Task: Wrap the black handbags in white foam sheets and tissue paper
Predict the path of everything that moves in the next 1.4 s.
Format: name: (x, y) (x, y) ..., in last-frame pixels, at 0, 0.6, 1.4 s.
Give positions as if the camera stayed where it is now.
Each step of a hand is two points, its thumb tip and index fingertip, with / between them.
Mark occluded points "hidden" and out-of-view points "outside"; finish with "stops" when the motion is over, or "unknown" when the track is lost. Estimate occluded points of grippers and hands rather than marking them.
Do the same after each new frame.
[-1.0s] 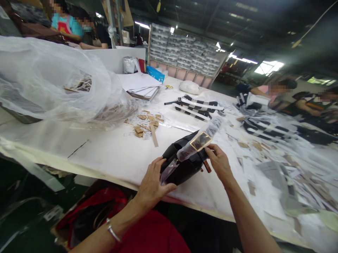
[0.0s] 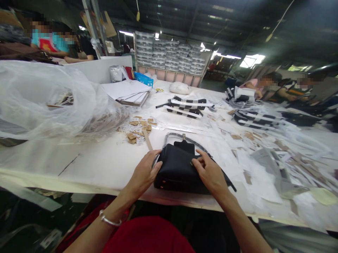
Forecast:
black handbag with plastic-wrapped handle: (181, 167) (184, 170) (199, 170)
left hand: (161, 162)/(162, 151) (183, 175)/(176, 175) unknown
right hand: (195, 159)/(195, 152) (190, 167)/(190, 169) (210, 174)/(202, 167)

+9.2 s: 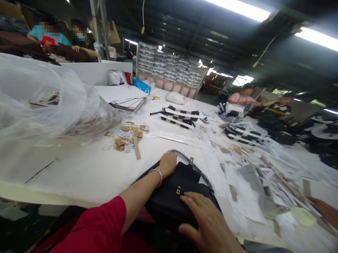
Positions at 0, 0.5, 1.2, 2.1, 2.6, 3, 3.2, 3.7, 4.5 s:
black handbag with plastic-wrapped handle: (178, 197) (181, 203) (176, 203) (176, 199) stops
white tissue paper sheet: hidden hidden hidden (199, 226) (192, 201) (189, 196) (189, 208) (186, 197) (184, 198)
left hand: (178, 163)/(176, 159) (178, 161)/(179, 159) (179, 149)/(176, 146) (171, 242)/outside (167, 209)/(178, 210) (162, 175)/(172, 173) (162, 210)/(180, 192) (170, 252)/(176, 241) (176, 235)/(178, 218)
right hand: (182, 222)/(179, 197) (178, 234)/(176, 204) (180, 233)/(175, 208) unknown

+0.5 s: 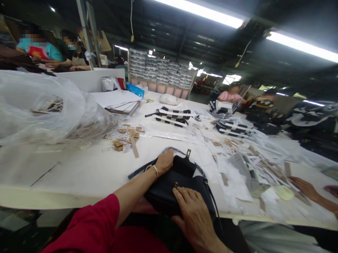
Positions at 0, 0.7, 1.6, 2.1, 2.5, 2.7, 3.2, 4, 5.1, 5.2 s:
black handbag with plastic-wrapped handle: (177, 190) (173, 189) (172, 184) stops
white tissue paper sheet: hidden hidden (190, 200) (184, 182) (182, 181) (183, 190) (180, 182) (178, 183) (179, 191) (179, 191)
left hand: (173, 156)/(174, 154) (173, 144)/(171, 142) (168, 214)/(169, 223) (164, 190)/(173, 189) (158, 167)/(168, 164) (160, 192)/(173, 175) (167, 221)/(172, 211) (172, 210)/(173, 198) (172, 191)/(173, 189) (171, 189)/(171, 188)

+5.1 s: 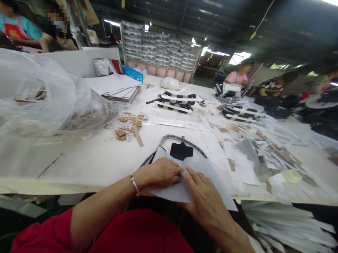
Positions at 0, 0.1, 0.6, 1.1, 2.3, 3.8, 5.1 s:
white tissue paper sheet: (187, 179) (187, 179) (185, 178) (199, 154) (189, 157) (190, 179) (190, 180)
left hand: (180, 179)/(180, 177) (179, 178)/(178, 176) (177, 184)/(177, 173) (176, 153)/(177, 159) (173, 161)/(174, 164) (182, 178)/(185, 178) (180, 173)/(181, 174)
right hand: (184, 202)/(181, 177) (183, 202)/(181, 174) (189, 197)/(182, 173) (193, 196)/(187, 195) (182, 172)/(186, 182) (186, 199)/(181, 181) (186, 197)/(182, 181)

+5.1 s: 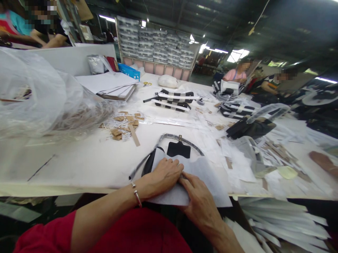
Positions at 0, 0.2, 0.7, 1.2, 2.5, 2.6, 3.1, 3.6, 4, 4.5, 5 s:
left hand: (177, 172)/(178, 174) (178, 197)/(176, 185) (157, 186)/(169, 175) (145, 173)/(154, 163) (173, 177)/(175, 178) (173, 177)/(174, 179) (175, 178)/(178, 177) (175, 180)/(178, 178) (176, 180)/(178, 179) (176, 179)/(179, 177) (175, 180)/(176, 181)
right hand: (182, 196)/(178, 180) (190, 193)/(179, 181) (180, 199)/(177, 174) (179, 198)/(177, 173) (181, 197)/(179, 175) (184, 188)/(180, 174) (182, 177)/(180, 173) (182, 177)/(179, 173) (181, 176)/(179, 173) (182, 176)/(180, 172) (181, 178)/(180, 177)

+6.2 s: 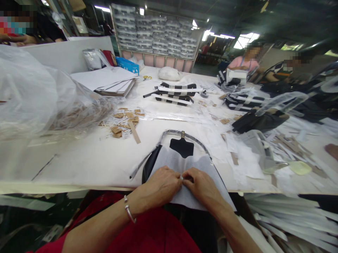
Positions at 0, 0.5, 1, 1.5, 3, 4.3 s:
black handbag with plastic-wrapped handle: (182, 173) (182, 173) (182, 173) (182, 173) (180, 166) (183, 165)
white tissue paper sheet: (186, 179) (186, 179) (185, 178) (185, 178) (181, 161) (185, 164)
left hand: (177, 185)/(175, 190) (177, 183)/(176, 187) (178, 183)/(181, 183) (180, 181)/(182, 179) (180, 178)/(181, 169) (188, 183)/(186, 167)
right hand: (186, 180)/(183, 180) (189, 179)/(185, 180) (185, 173)/(187, 176) (186, 175)/(185, 177) (189, 183)/(182, 162) (197, 181)/(186, 166)

